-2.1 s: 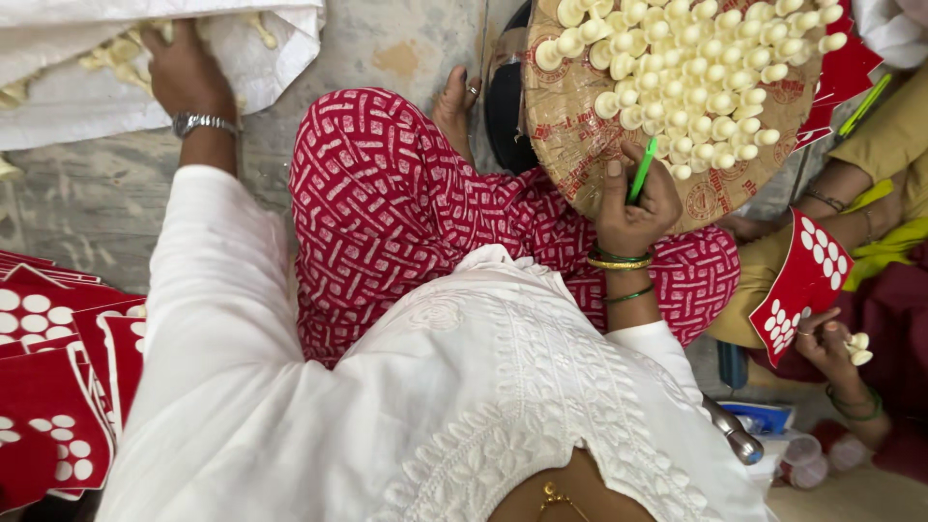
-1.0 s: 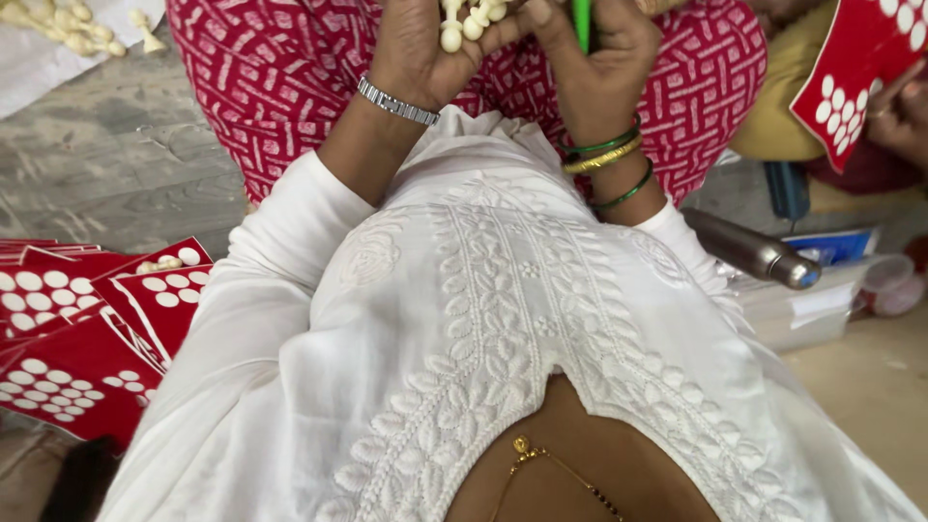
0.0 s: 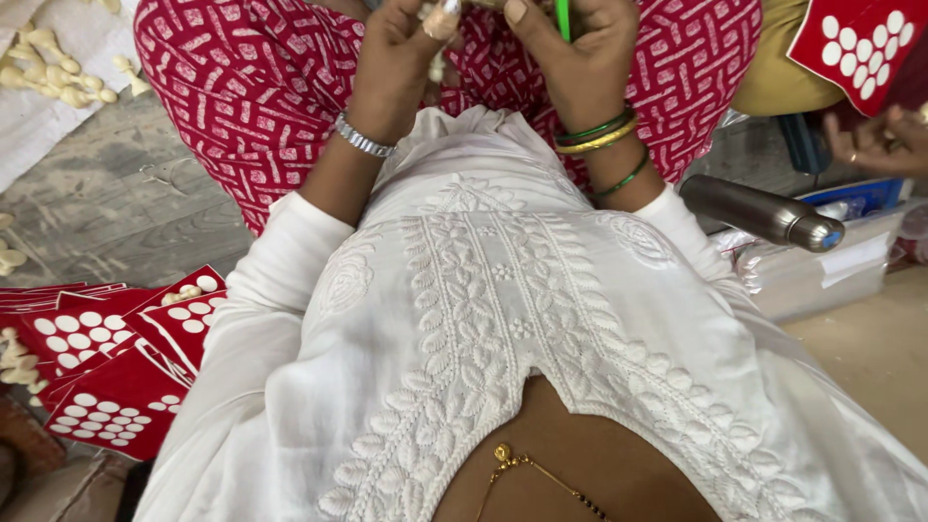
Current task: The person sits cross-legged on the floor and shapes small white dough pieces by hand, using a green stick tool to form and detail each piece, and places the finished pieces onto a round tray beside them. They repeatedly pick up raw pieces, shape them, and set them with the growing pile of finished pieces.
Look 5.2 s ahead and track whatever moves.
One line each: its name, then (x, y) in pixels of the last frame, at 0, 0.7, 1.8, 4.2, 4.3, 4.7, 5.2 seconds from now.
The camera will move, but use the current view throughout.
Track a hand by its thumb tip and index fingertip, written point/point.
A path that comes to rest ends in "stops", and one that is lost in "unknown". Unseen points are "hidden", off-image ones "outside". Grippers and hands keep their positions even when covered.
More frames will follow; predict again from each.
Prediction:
green utility knife: (563, 17) (496, 32) (504, 19) hidden hidden (565, 8) (560, 23)
bunch of cream chess pieces: (435, 38) (417, 25) (416, 14) (459, 35) (465, 39) (454, 70) (432, 28)
left hand: (447, 15)/(455, 15) (450, 16)/(445, 10) (443, 20)/(437, 9) outside/(486, 3) outside (471, 8)/(492, 11) (449, 27)/(454, 17)
right hand: (515, 6)/(520, 8) (518, 55)/(508, 21) (521, 47)/(514, 16) unknown

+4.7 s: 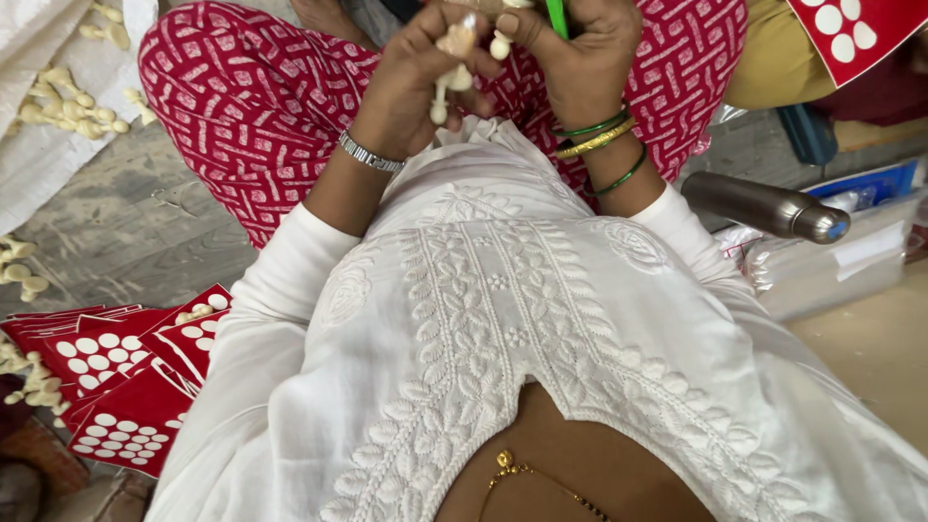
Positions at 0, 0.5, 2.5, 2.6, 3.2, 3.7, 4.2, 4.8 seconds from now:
green utility knife: (557, 17) (553, 32) (542, 29) (521, 22) (605, 4) (584, 41) (541, 65) (532, 53)
bunch of cream chess pieces: (451, 84) (430, 44) (447, 73) (448, 73) (442, 53) (437, 37) (472, 67) (487, 40)
left hand: (465, 24)/(486, 25) (447, 42)/(452, 32) outside/(480, 17) (452, 0)/(481, 16) outside outside/(450, 38) (458, 36)/(476, 52) (464, 61)/(473, 47)
right hand: (502, 13)/(516, 10) (519, 24)/(530, 32) (492, 30)/(495, 19) (490, 29)/(492, 16) outside (539, 21)/(545, 26) (485, 68)/(494, 54) (500, 57)/(511, 35)

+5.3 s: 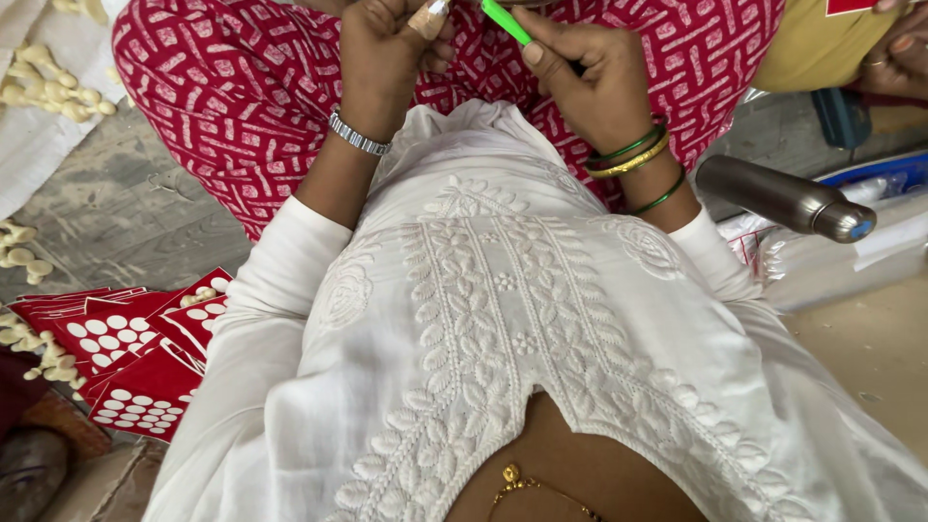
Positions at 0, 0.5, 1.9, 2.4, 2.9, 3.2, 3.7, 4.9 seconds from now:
green utility knife: (508, 23) (511, 31) (488, 16) outside outside outside outside outside
left hand: (439, 6)/(446, 16) (441, 20)/(448, 28) (415, 4)/(422, 4) outside outside (451, 43)/(449, 7) (448, 59)/(446, 42) (226, 41)/(238, 35)
right hand: (526, 49)/(520, 11) (530, 58)/(521, 14) (506, 48)/(503, 18) outside outside outside outside outside

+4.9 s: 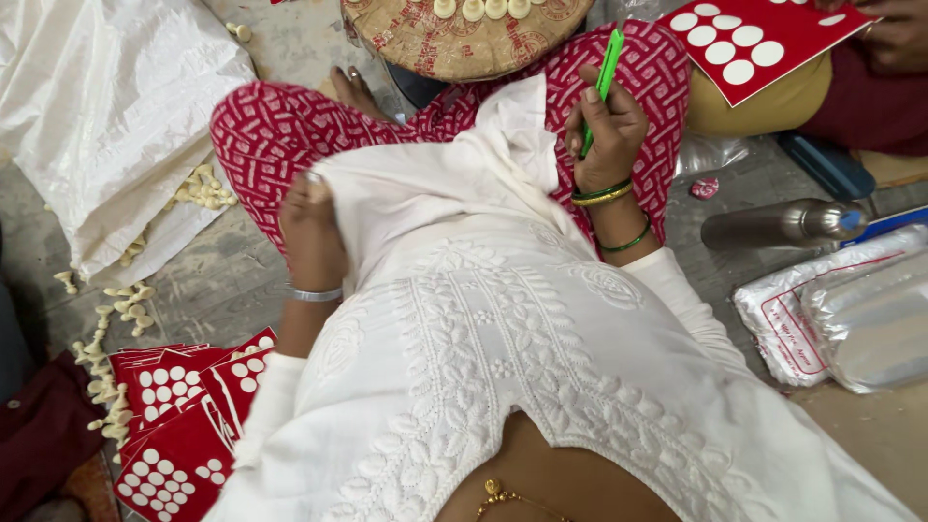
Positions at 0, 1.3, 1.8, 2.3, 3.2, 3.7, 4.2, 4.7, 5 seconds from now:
green utility knife: (605, 80) (605, 71) (612, 74) (620, 79) (532, 71) (456, 168) (419, 195) (473, 201) (503, 204)
bunch of cream chess pieces: hidden hidden hidden (169, 184) (206, 115) (447, 202) (420, 245) (424, 224) (414, 230)
right hand: (591, 89)/(584, 70) (598, 75)/(598, 46) (607, 80)/(606, 62) (609, 87)/(600, 70) (513, 95)/(511, 71) (432, 201)/(433, 180) (412, 239)/(409, 183) (452, 187)/(460, 190) (476, 167)/(483, 176)

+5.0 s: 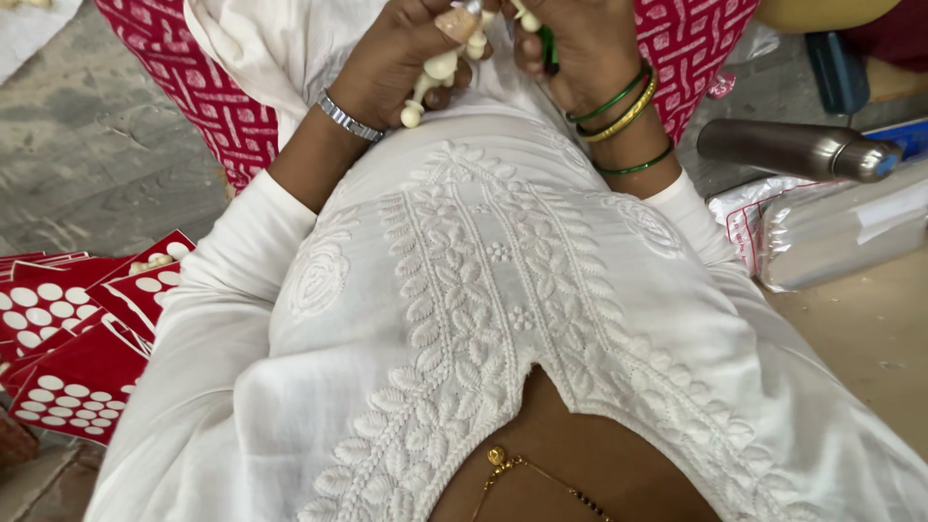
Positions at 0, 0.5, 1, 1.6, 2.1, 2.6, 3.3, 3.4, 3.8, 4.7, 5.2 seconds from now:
green utility knife: (548, 43) outside outside outside outside (497, 12) (494, 4) outside outside outside outside
bunch of cream chess pieces: (441, 67) (450, 77) (436, 77) (426, 58) (415, 41) (428, 53) (422, 51) (420, 49) (412, 39) (425, 72) (436, 71)
cream chess pawn: (525, 16) outside outside outside hidden hidden hidden hidden outside (489, 21) outside
left hand: (468, 14)/(484, 20) (470, 19)/(491, 47) (458, 16)/(474, 39) outside/(464, 22) outside outside/(439, 17) outside outside outside (455, 35)/(462, 48) (473, 38)/(477, 42)
right hand: outside/(529, 1) (501, 5)/outside (483, 21)/outside outside/(491, 0) (515, 14)/(508, 5) (515, 41)/outside (516, 35)/outside (513, 29)/outside (509, 27)/outside (485, 31)/(474, 10) outside

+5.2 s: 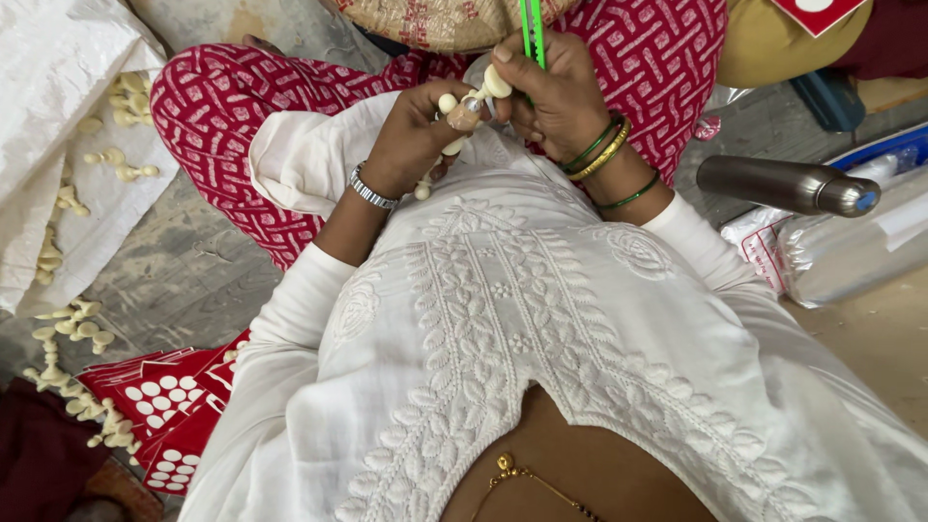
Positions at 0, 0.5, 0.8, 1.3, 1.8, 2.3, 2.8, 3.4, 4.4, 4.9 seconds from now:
green utility knife: (532, 29) (492, 30) outside outside (519, 1) (474, 90) (526, 37) (519, 24) (510, 21) (512, 5)
bunch of cream chess pieces: (447, 142) (441, 95) (441, 102) (433, 120) (439, 127) (435, 138) (433, 134) (431, 140) (433, 145) (426, 131)
cream chess pawn: (492, 84) (473, 42) outside outside outside outside outside outside outside hidden
cream chess pawn: hidden hidden hidden hidden (460, 94) (463, 112) (477, 79) (483, 95) (493, 108) (482, 82)
left hand: (475, 110)/(479, 111) (477, 56)/(479, 69) (455, 51)/(472, 54) (444, 84)/(464, 65) (457, 107)/(470, 84) (451, 106)/(473, 68) (461, 104)/(472, 97) (467, 111)/(480, 75) (481, 128)/(486, 120) (468, 109)/(464, 95)
right hand: (503, 51)/(500, 68) (494, 49)/(482, 9) outside outside (505, 28)/(494, 12) (464, 121)/(456, 84) (480, 78)/(479, 45) (492, 86)/(482, 78) (496, 83)/(487, 85) (491, 64)/(481, 50)

